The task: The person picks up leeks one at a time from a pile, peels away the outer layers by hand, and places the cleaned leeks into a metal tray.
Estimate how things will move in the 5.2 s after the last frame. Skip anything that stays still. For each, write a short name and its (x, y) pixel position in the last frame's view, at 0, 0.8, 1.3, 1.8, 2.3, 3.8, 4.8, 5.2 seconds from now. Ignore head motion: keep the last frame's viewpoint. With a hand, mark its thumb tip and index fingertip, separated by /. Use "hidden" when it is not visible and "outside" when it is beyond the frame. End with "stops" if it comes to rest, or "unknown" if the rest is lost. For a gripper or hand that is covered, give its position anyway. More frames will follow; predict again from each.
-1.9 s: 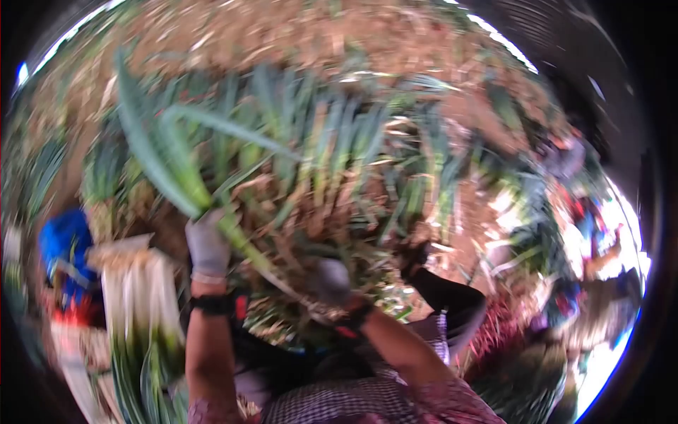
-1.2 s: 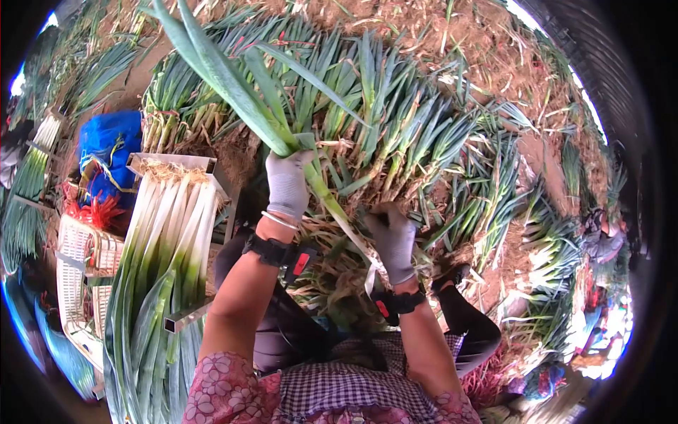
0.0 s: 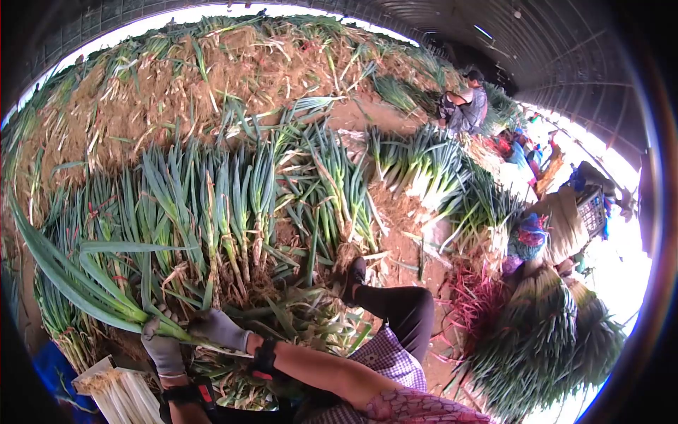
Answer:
leek with a bent leaf: (138, 320) (143, 313) (145, 298) (139, 315) (115, 321) (136, 327) (137, 331) (137, 321)
left hand: (154, 318)/(152, 301) (159, 321)/(164, 310) (169, 310)/(159, 295) (151, 322)/(149, 302) (123, 318)/(120, 307) (148, 312)/(152, 307) (147, 313)/(152, 310) (141, 308)/(144, 306)
right hand: (194, 332)/(192, 327) (197, 342)/(187, 319) (199, 332)/(196, 322) (235, 296)/(237, 297) (210, 349)/(202, 323) (205, 324)/(201, 303) (207, 357)/(202, 340) (233, 337)/(232, 342)

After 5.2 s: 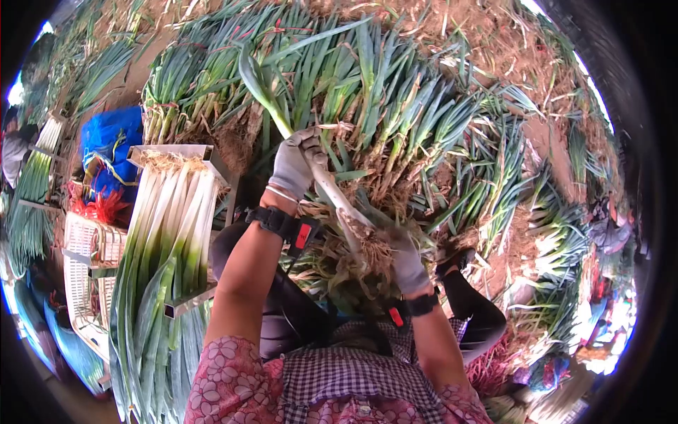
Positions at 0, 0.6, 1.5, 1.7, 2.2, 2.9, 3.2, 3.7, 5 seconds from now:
leek with a bent leaf: (290, 136) (298, 143) (303, 141) (309, 141) (409, 187) (125, 300) (134, 284) (127, 282) hidden
left hand: (309, 128)/(315, 129) (319, 136)/(325, 137) (326, 147)/(333, 141) (341, 153)/(351, 146) (408, 191)/(405, 158) (161, 327)/(142, 327) (180, 324)/(164, 315) (156, 315)/(135, 296) (353, 169)/(354, 161)
right hand: (381, 225)/(371, 228) (354, 241)/(359, 225) (369, 240)/(372, 223) (380, 238)/(385, 217) (585, 216)/(567, 200) (402, 190)/(386, 181) (386, 210)/(375, 206) (348, 237)/(341, 235) (379, 197)/(375, 200)

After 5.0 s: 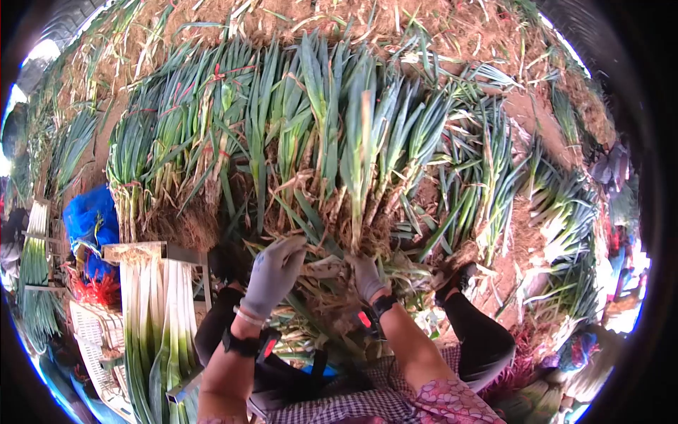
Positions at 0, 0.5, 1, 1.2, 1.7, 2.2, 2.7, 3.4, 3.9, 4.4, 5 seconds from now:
long broad-leaved leek: (359, 170) (302, 220) (255, 225) (252, 238) (251, 238) (202, 238) (227, 259) (230, 259) (220, 261) (260, 232) (266, 243)
left hand: (300, 252)/(300, 241) (300, 240)/(310, 227) (258, 245)/(261, 225) (258, 255)/(259, 239) (229, 255)/(251, 223) (192, 229)/(209, 219) (230, 256)/(236, 232) (232, 268)/(240, 243) (229, 268)/(243, 240) (267, 264)/(277, 242) (280, 282)/(287, 253)
right hand: (350, 252)/(347, 255) (369, 320)/(380, 300) (282, 255)/(282, 243) (322, 271)/(328, 270) (293, 303)/(302, 277) (358, 286)/(364, 282) (306, 281)/(305, 275) (268, 290)/(272, 278) (290, 291)/(296, 283) (306, 292)/(311, 289) (311, 300)/(311, 302)

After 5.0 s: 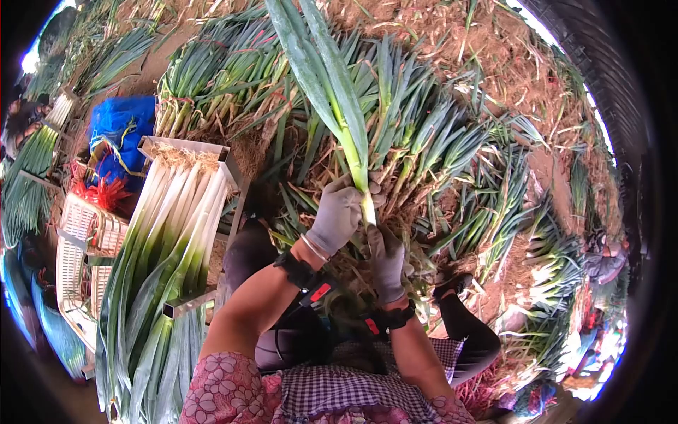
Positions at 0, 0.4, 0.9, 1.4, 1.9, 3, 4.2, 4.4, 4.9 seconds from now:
long broad-leaved leek: (355, 164) (361, 162) (357, 167) (351, 163) (356, 161) (362, 146) (336, 152) (321, 156) (309, 159)
left hand: (359, 198)/(373, 177) (367, 189)/(376, 171) (360, 186)/(364, 173) (355, 175)/(360, 166) (364, 176)/(370, 167) (362, 160)/(376, 156) (351, 151)/(342, 148) (330, 146)/(327, 145) (328, 154)/(329, 159)
right hand: (373, 227)/(367, 234) (371, 232)/(376, 228) (387, 212)/(393, 208) (367, 247)/(378, 244) (375, 217)/(376, 213) (382, 225)/(389, 221) (402, 215)/(396, 218) (379, 267)/(381, 265) (384, 303)/(389, 304)

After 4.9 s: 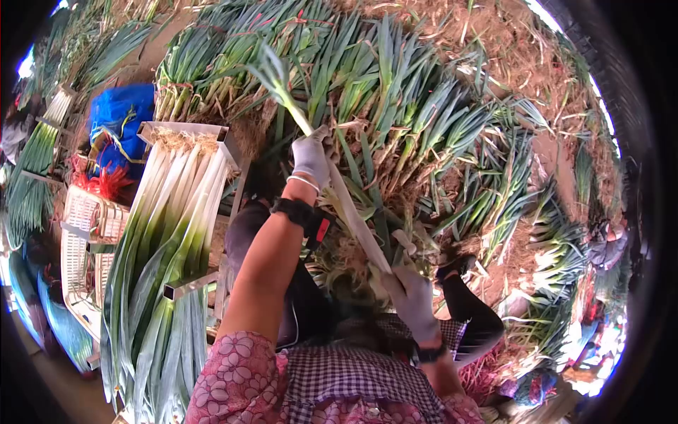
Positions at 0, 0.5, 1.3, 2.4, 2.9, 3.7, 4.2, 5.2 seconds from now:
long broad-leaved leek: (307, 129) (324, 133) (295, 115) (334, 112) (342, 125) (309, 128) (277, 120) (261, 108)
thick leafy leek: hidden hidden (473, 139) (461, 130) (387, 133) (329, 122) (296, 121) (277, 103)
left hand: (327, 125)/(328, 131) (344, 125)/(363, 128) (309, 104)/(312, 110) (359, 121)/(353, 126) (370, 135)/(370, 134) (337, 134)/(336, 128) (305, 113)/(304, 111) (291, 106)/(289, 101)
right hand: (385, 276)/(391, 277) (370, 158)/(381, 137) (464, 297)/(452, 299) (418, 183)/(414, 173) (380, 228)/(385, 217) (333, 155)/(340, 140) (383, 255)/(393, 235) (392, 235)/(390, 224)

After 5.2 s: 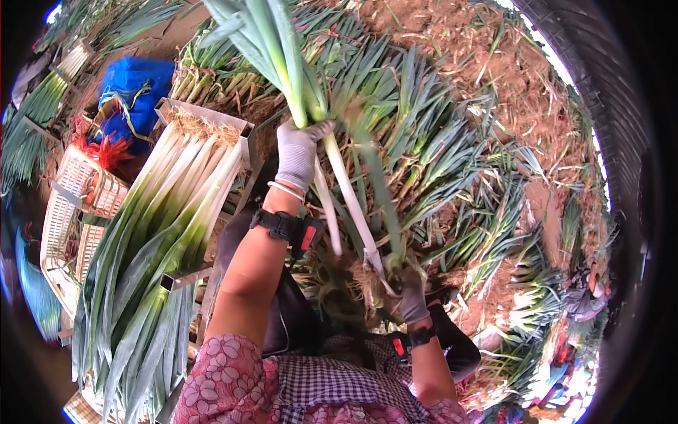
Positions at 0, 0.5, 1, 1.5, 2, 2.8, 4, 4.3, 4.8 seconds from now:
long broad-leaved leek: (301, 119) (329, 122) (316, 123) (308, 125) (288, 108) (479, 245) (144, 244) (146, 227) (158, 217)
thick leafy leek: (320, 119) (348, 125) (328, 127) (318, 131) (302, 101) (500, 182) (138, 258) (145, 238) (163, 221)
left hand: (331, 124)/(329, 118) (352, 130)/(353, 133) (339, 128)/(335, 129) (326, 131)/(323, 136) (303, 102)/(309, 100) (516, 276)/(574, 237) (150, 264)/(143, 257) (157, 242)/(146, 245) (170, 237)/(161, 206)
right hand: (394, 262)/(392, 251) (376, 239)/(378, 231) (406, 274)/(428, 244) (397, 302)/(397, 286) (377, 263)/(382, 251) (609, 295)/(609, 285) (355, 222)/(346, 216) (341, 222)/(333, 219) (340, 237)/(334, 232)

